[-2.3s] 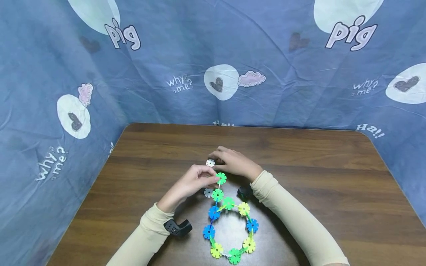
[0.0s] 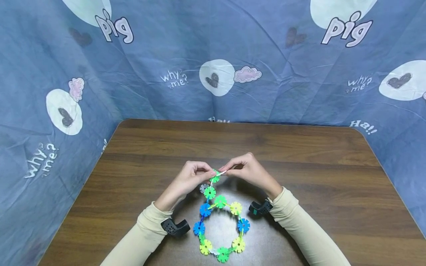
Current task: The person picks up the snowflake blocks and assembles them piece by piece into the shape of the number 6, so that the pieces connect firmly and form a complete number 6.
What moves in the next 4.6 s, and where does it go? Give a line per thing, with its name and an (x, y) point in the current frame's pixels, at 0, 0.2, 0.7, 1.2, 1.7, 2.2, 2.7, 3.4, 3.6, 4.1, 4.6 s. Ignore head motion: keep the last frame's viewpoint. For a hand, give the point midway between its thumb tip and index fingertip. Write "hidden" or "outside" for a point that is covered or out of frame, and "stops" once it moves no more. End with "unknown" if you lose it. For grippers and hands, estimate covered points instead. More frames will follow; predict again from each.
multicolored snowflake block assembly: (219, 207) (219, 205) (217, 204) (217, 205) (216, 204) (216, 205) (214, 206) (209, 205) (210, 205) (209, 207) (211, 209)
white snowflake block: (221, 174) (220, 171) (220, 169) (218, 168) (218, 169) (217, 171) (216, 172) (207, 170) (207, 170) (205, 171) (207, 173)
green snowflake block: hidden hidden hidden (219, 174) (228, 164) (225, 167) (223, 168) (213, 165) (212, 164) (211, 166) (213, 167)
white snowflake block: (203, 188) (203, 188) (203, 188) hidden hidden hidden hidden (207, 189) (207, 191) (220, 173) (224, 168)
left hand: (209, 173) (209, 172) (209, 170) (210, 169) (210, 169) (210, 170) (210, 171) (203, 163) (203, 163) (202, 166) (204, 167)
right hand: (217, 172) (215, 169) (207, 173) (210, 173) (221, 161) (217, 164) (216, 164) (202, 187) (201, 188) (214, 173) (220, 168)

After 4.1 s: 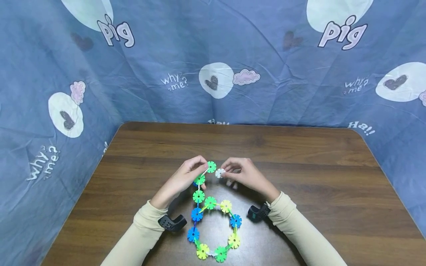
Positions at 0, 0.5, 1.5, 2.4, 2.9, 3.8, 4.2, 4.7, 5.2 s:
blue snowflake block: (196, 183) hidden hidden hidden hidden (224, 174) (232, 171) (229, 172) (227, 173)
right hand: (214, 174) (220, 169) (219, 170) (213, 172) (201, 178) (217, 172) (227, 170) (224, 171) (223, 173)

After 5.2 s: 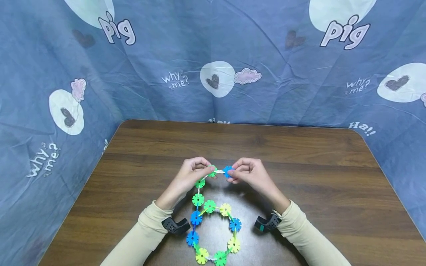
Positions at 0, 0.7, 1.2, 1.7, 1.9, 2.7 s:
multicolored snowflake block assembly: (209, 211) (209, 214) (212, 207) (213, 203) (213, 202) (217, 196)
white snowflake block: (206, 177) (206, 179) hidden hidden hidden (211, 168)
green snowflake block: (212, 171) (213, 174) (216, 167) (213, 165) (214, 166) (216, 163)
white snowflake block: (220, 171) (220, 174) (224, 168) (220, 164) stops
blue snowflake block: (228, 172) (227, 173) (231, 168) (227, 165) stops
right hand: (224, 172) (223, 173) (226, 168) (225, 196) (224, 202) (228, 193)

